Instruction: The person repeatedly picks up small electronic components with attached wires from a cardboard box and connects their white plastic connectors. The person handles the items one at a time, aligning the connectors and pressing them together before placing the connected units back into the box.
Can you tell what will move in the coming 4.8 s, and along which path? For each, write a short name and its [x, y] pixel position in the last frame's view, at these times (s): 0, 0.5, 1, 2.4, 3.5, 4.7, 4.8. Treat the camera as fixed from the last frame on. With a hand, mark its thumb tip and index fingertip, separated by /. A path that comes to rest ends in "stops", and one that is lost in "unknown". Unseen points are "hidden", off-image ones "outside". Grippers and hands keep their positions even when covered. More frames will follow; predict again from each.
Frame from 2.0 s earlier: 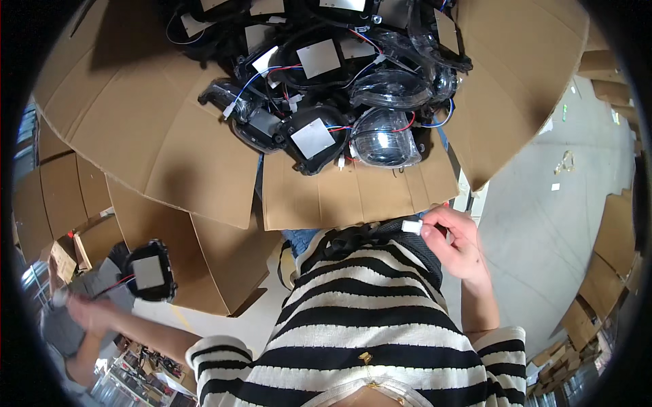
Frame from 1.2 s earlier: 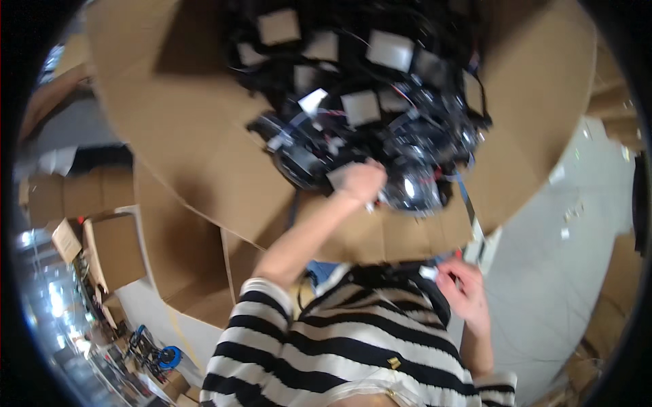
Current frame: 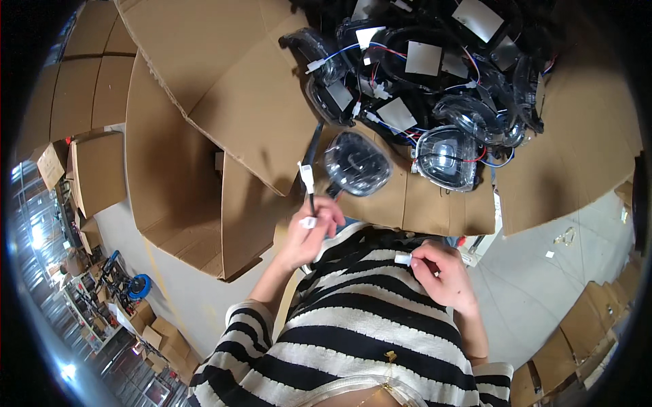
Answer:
white test connector with lead: [402, 259] [382, 248] [374, 241] [389, 244] [394, 224] [420, 253] [426, 253]
black wired lamp with clear lens: [358, 163] [367, 172] [372, 164] [391, 161] [400, 157] [396, 167] [392, 167]
left hand: [328, 212]/[336, 212] [361, 241]/[372, 217] [360, 247]/[374, 226] [375, 250]/[392, 232] [377, 232]/[382, 217] [375, 234]/[385, 226] [367, 228]/[376, 223]
right hand: [415, 262]/[416, 262] [394, 253]/[397, 251] [390, 247]/[392, 241] [404, 250]/[403, 248] [407, 232]/[410, 229] [418, 258]/[418, 255] [426, 259]/[427, 256]

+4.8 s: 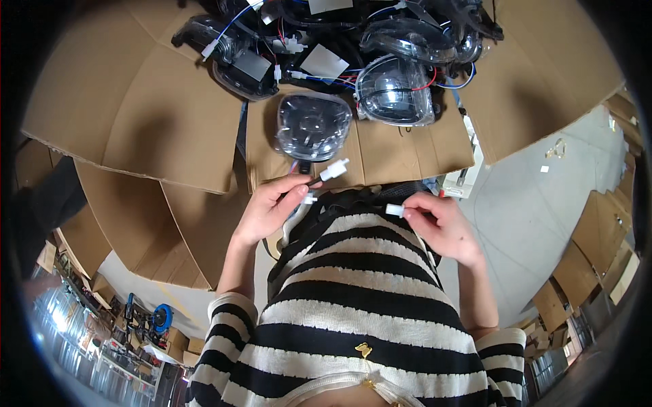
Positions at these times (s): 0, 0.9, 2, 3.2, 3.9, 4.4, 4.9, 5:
white test connector with lead: [394, 211] [374, 212] [394, 207] hidden [439, 230] [411, 223] [407, 225] [406, 226]
black wired lamp with clear lens: [407, 40] [407, 40] [407, 40] [463, 63] [427, 55] [362, 105] [371, 63] [365, 57]
left hand: [318, 200]/[328, 191] [321, 217]/[331, 211] [144, 201]/[148, 199] [347, 164]/[359, 158] [388, 204]/[399, 197] [321, 185]/[338, 188] [298, 232]/[309, 183] [268, 221]/[301, 158]
right hand: [395, 218]/[396, 213] [390, 212]/[392, 209] [410, 212]/[412, 208] [566, 356]/[544, 370] [449, 235]/[446, 231] [424, 227]/[422, 222] stops

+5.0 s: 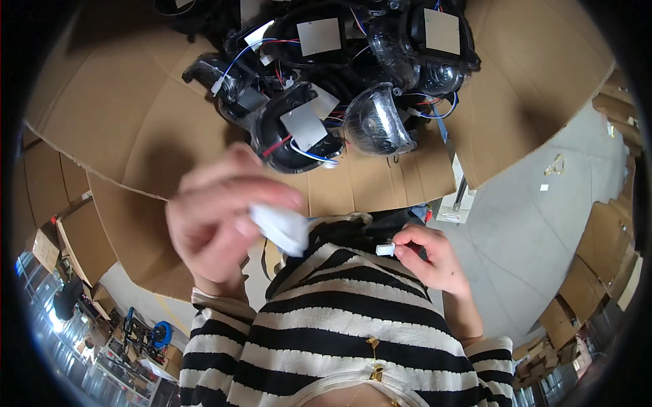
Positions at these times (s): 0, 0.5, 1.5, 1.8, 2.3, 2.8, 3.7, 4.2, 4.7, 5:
white test connector with lead: [385, 249] [412, 260] [414, 239] [424, 231] [409, 233] [403, 232] [403, 233] [393, 235] [383, 224] [409, 218]
black wired lamp with clear lens: [293, 129] [331, 126] [363, 138] [348, 137] [337, 129] [335, 129] [358, 130] stops
left hand: [247, 233]/[275, 191] [378, 236]/[392, 233] [385, 234]/[392, 231] [324, 195]/[326, 183] [307, 180]/[307, 172] [322, 183]/[326, 175] [315, 214]/[335, 214] [358, 214]/[369, 202] [364, 228]/[379, 213] [332, 213]/[338, 191]
right hand: [398, 252]/[397, 246] [422, 260]/[422, 255] [425, 246]/[427, 244] [435, 237]/[436, 235] [421, 238]/[423, 235] [416, 239]/[419, 236] [416, 242]/[417, 238] [407, 239]/[408, 236] [395, 228]/[397, 227] [417, 221]/[416, 226]

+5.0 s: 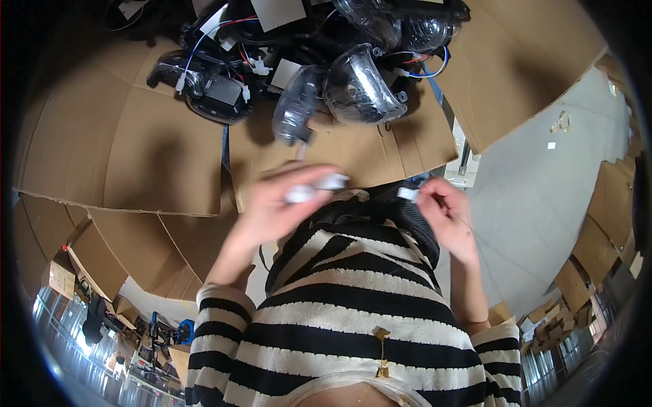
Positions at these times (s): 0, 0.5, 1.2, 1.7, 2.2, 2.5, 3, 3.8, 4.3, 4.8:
white test connector with lead: [407, 193] [392, 208] [399, 210] [404, 221] [397, 206] [397, 199] [396, 194] [379, 220] [384, 236] [353, 228]
black wired lamp with clear lens: [296, 105] [122, 254] hidden hidden hidden hidden hidden hidden hidden hidden
black wired lamp with clear lens: [362, 88] [362, 88] [362, 88] [350, 68] [307, 134] [308, 127] [330, 124] [300, 133] [283, 120] [284, 132]
left hand: [317, 199]/[321, 174] [71, 295]/[77, 291] [163, 208]/[163, 219] [374, 122]/[379, 91] [319, 117]/[307, 101] [328, 115]/[319, 108] [312, 124]/[308, 119] [299, 165]/[302, 154] [307, 176]/[323, 153] [313, 205]/[325, 182]
right hand: [417, 197]/[417, 202] [408, 209]/[408, 209] [414, 212]/[414, 211] [417, 223]/[417, 221] [412, 209]/[413, 207] [409, 203]/[410, 201] [407, 195]/[408, 194] [393, 220]/[394, 216] [397, 238]/[400, 233] [367, 232]/[365, 224]

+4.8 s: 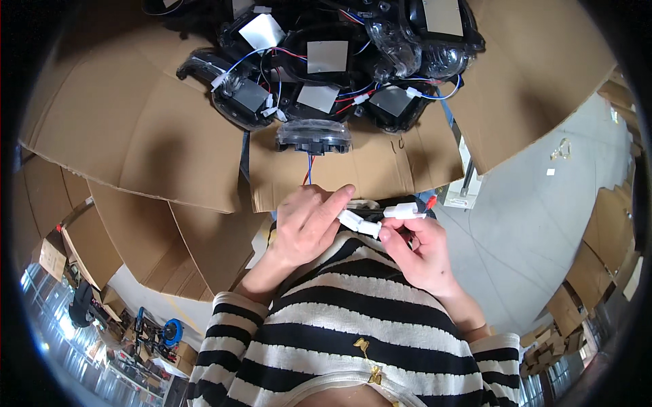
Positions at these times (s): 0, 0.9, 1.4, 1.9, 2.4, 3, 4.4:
white test connector with lead: [370, 230] [404, 216] [411, 237] [397, 247] [396, 237] [411, 196] [401, 170]
black wired lamp with clear lens: [314, 136] [316, 125] [321, 132] [326, 144] [325, 145] [317, 140] hidden
left hand: [331, 208]/[348, 185] [347, 210]/[354, 193] [328, 225]/[332, 223] [327, 228]/[330, 233] [334, 233]/[335, 240] [306, 223]/[315, 226] [158, 216]/[161, 209]
right hand: [382, 235]/[380, 227] [414, 222]/[415, 223] [420, 238]/[422, 232] [415, 248]/[419, 244] [410, 238]/[417, 236] [421, 203]/[422, 199] [407, 170]/[411, 171]

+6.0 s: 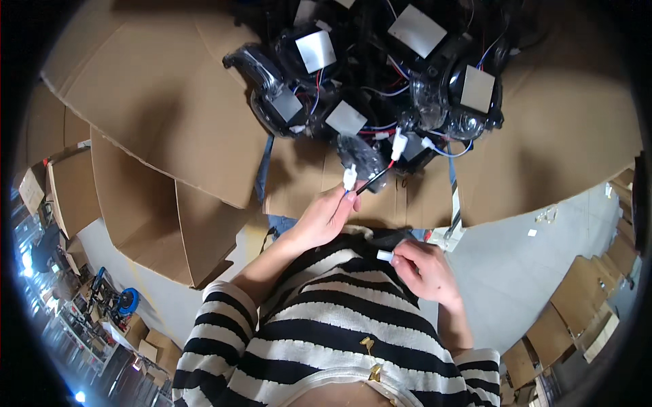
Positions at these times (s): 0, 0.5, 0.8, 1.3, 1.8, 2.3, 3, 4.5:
white test connector with lead: [385, 255] [356, 245] [359, 237] [355, 238] [390, 268] [393, 255] [381, 263] [379, 247]
black wired lamp with clear lens: [362, 163] [336, 174] [339, 168] [340, 168] [346, 163] [346, 166] [345, 167] hidden
left hand: [352, 194]/[353, 196] [330, 231]/[347, 204] [330, 220]/[345, 199] [331, 221]/[347, 202] [341, 244]/[350, 237] [334, 241]/[342, 234] [350, 253]/[355, 247] [143, 173]/[151, 174]
right hand: [398, 259]/[401, 260] [365, 249]/[367, 250] [368, 240]/[366, 252] [367, 242]/[365, 249] [398, 270]/[404, 275] [400, 261]/[403, 266] [391, 267]/[393, 268] [389, 256]/[390, 252]

